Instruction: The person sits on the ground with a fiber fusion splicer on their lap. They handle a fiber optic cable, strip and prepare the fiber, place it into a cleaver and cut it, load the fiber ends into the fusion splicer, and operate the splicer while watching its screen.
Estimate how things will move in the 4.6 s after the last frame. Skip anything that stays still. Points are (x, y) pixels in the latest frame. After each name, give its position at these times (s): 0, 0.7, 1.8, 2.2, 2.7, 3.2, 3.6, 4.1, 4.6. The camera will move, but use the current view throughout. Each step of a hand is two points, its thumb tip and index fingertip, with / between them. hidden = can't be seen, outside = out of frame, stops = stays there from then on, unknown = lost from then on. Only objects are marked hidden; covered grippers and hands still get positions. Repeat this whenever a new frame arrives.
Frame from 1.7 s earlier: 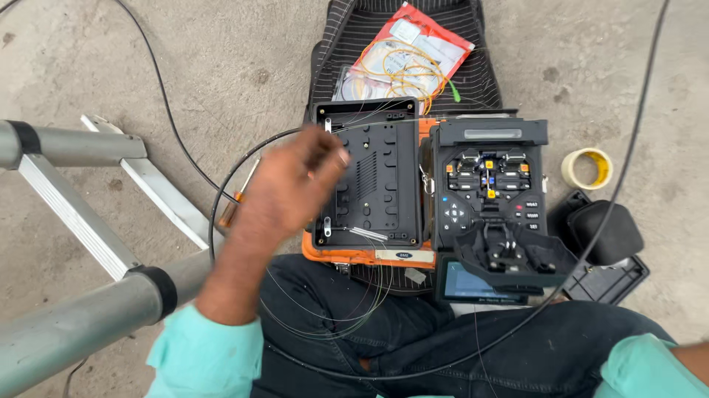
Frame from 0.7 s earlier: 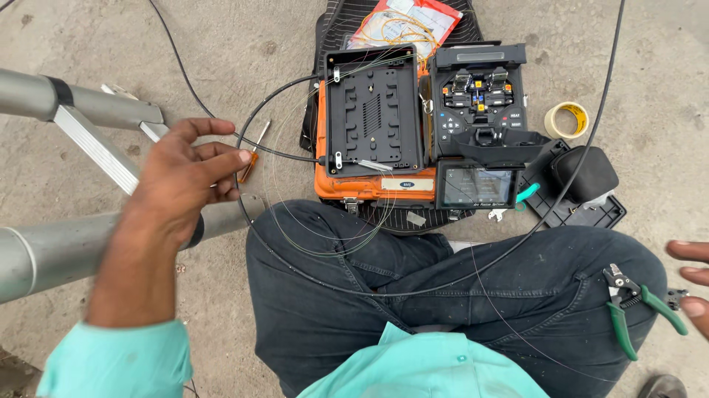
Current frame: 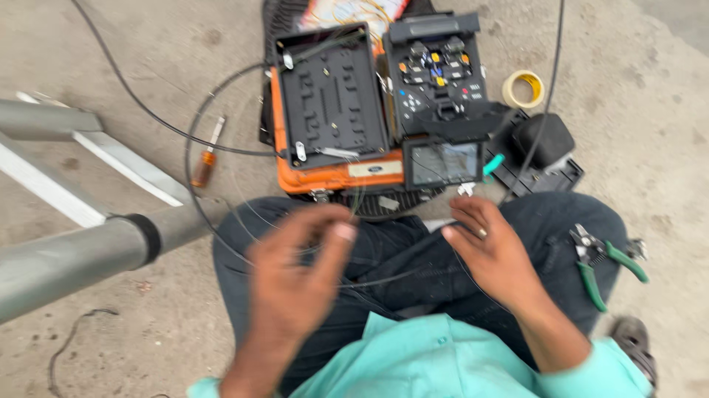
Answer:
thin blue-grey fiber strand: hidden (398, 226) (413, 243) (403, 239) (435, 247) (426, 257) (417, 261) hidden hidden
thin pink fiber strand: (447, 255) (422, 226) (408, 234) (427, 240) (460, 240) (418, 240) hidden hidden hidden
left hand: (339, 233)/(338, 220) (399, 243)/(397, 229) (410, 250)/(417, 252) (415, 262)/(419, 263) (446, 271)/(452, 274) (449, 294)/(446, 299) (441, 308)/(436, 311) (440, 313)/(436, 310) (390, 256)/(383, 241)
right hand: (446, 230)/(454, 199) (441, 247)/(431, 247) (441, 265)/(434, 266) (454, 258)/(448, 260) (495, 259)/(487, 259) (467, 251)/(464, 232) (411, 230)/(405, 224) (350, 190)/(358, 183) (399, 201)/(402, 199)

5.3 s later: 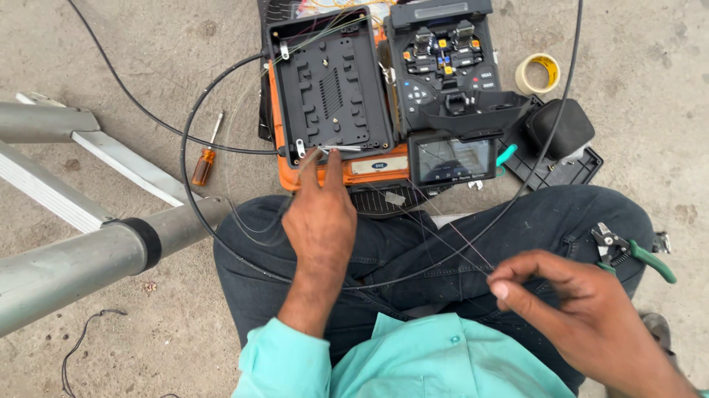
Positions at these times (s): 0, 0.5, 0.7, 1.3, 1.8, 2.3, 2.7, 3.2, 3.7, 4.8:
thin blue-grey fiber strand: (443, 241) (485, 282) (485, 308) (505, 336) (422, 309) (349, 314) (363, 315) (385, 318) (436, 314) (500, 332)
thin pink fiber strand: (465, 241) (477, 297) (477, 297) (477, 297) (477, 297) (477, 297) (477, 297) (477, 297) (471, 263) (528, 270)
clear splice protection sleeve: (330, 153) (397, 220) (419, 259) (394, 248) stops
left hand: (336, 182)/(332, 151) (408, 244)/(418, 230) (436, 295)/(446, 276) (412, 328)/(426, 291) outside (357, 355)/(366, 357) outside/(422, 315) (387, 330)/(393, 329) (417, 321)/(422, 317) (489, 336)/(489, 333)
right hand: (499, 293)/(499, 281) (631, 368)/(627, 361) (670, 388)/(666, 382) (648, 396)/(640, 388) outside (687, 350)/(684, 343) (572, 367)/(576, 355) (529, 308)/(531, 299) (508, 319)/(520, 310) (619, 277)/(669, 239)

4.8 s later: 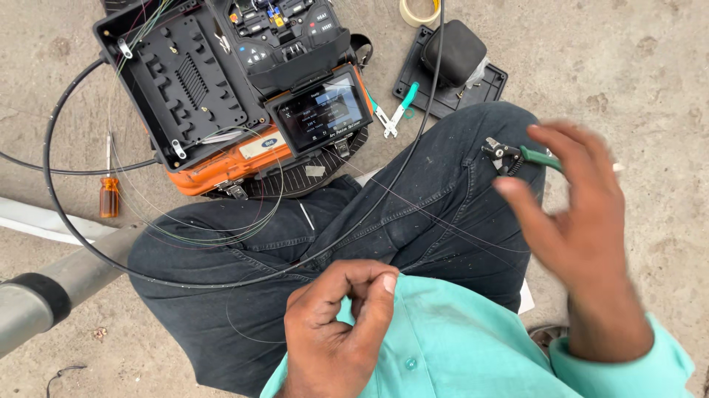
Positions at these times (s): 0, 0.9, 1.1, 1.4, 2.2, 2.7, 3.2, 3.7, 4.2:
green-handled fiber stripper: (523, 164) (443, 264) (443, 265) (444, 266) (451, 280) (483, 238) (532, 252) (564, 238) (496, 182)
thin blue-grey fiber strand: (399, 272) (414, 255) (414, 256) (413, 255) (426, 275) (420, 296) (438, 285) (442, 277) hidden
left hand: (389, 279)/(389, 276) (414, 268)/(402, 262) (415, 269)/(402, 266) (415, 266)/(403, 268) (426, 287)/(410, 295) (412, 299)/(398, 312) (426, 289)/(428, 292) (425, 288)/(418, 287) (399, 286)/(392, 279)
right hand: (499, 182)/(534, 129) (420, 284)/(410, 263) (419, 285)/(409, 258) (420, 287)/(414, 264) (420, 285)/(425, 268) (440, 246)/(452, 241) (451, 285)/(499, 258) (499, 247)/(543, 235) (480, 193)/(512, 154)

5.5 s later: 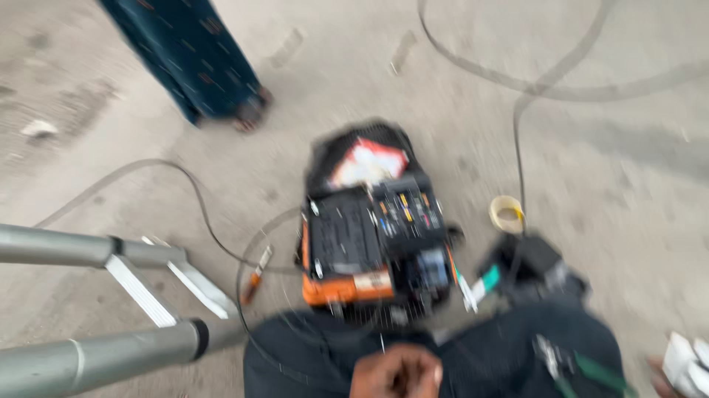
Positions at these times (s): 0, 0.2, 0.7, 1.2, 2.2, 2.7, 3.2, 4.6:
silver fiber cleaver: (687, 365) (610, 368) (481, 387) (479, 395) (478, 397) (472, 393) outside outside
left hand: (444, 378)/(441, 380) outside/(463, 394) outside outside outside/(439, 381) outside/(437, 382) (440, 393)/(436, 353) outside/(482, 374)
right hand: (652, 341)/(674, 315) outside/(632, 358) outside/(489, 358) outside/(489, 364) outside/(485, 367) outside/(479, 362) outside/(478, 370) outside/(486, 350)

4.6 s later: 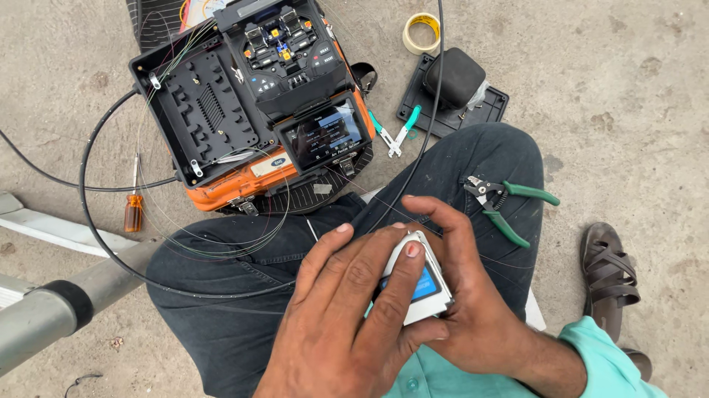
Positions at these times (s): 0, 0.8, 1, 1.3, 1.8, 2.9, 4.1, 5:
silver fiber cleaver: (414, 282) (437, 239) (441, 241) (552, 184) (551, 123) (550, 136) stops
thin blue-grey fiber strand: hidden (397, 280) (409, 281) (335, 190) (237, 71) (239, 68) stops
left hand: (434, 335)/(414, 247) (400, 308)/(390, 271) (398, 290)/(395, 278) (338, 265)/(331, 260) (233, 81)/(227, 72) (234, 84)/(230, 70) stops
right hand: (390, 327)/(415, 203) (450, 285)/(438, 193) (455, 276)/(436, 190) (558, 230)/(546, 162) (521, 122)/(561, 102) (378, 8)/outside outside outside

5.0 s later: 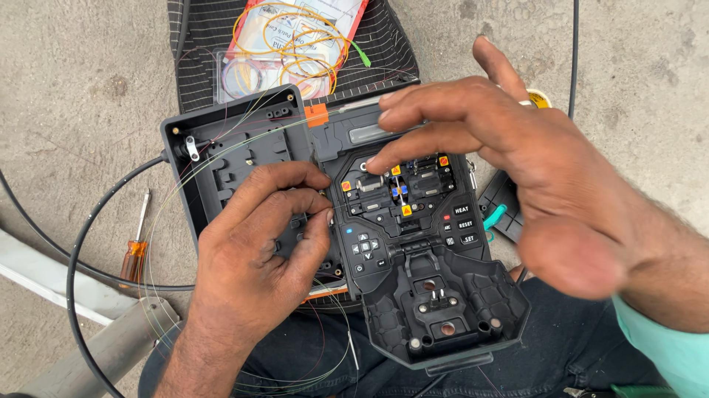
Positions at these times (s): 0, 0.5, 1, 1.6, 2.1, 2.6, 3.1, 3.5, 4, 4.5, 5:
thin pink and blue fiber pair: (238, 119) (238, 119) (240, 81) (242, 51) hidden hidden outside outside outside outside outside
left hand: (323, 220)/(323, 203) (322, 222)/(320, 204) (294, 218)/(282, 192) (222, 36)/(222, 46) unknown
right hand: (579, 264)/(405, 108) (584, 240)/(457, 112) (627, 396)/(497, 195) (493, 384)/(528, 275) unknown

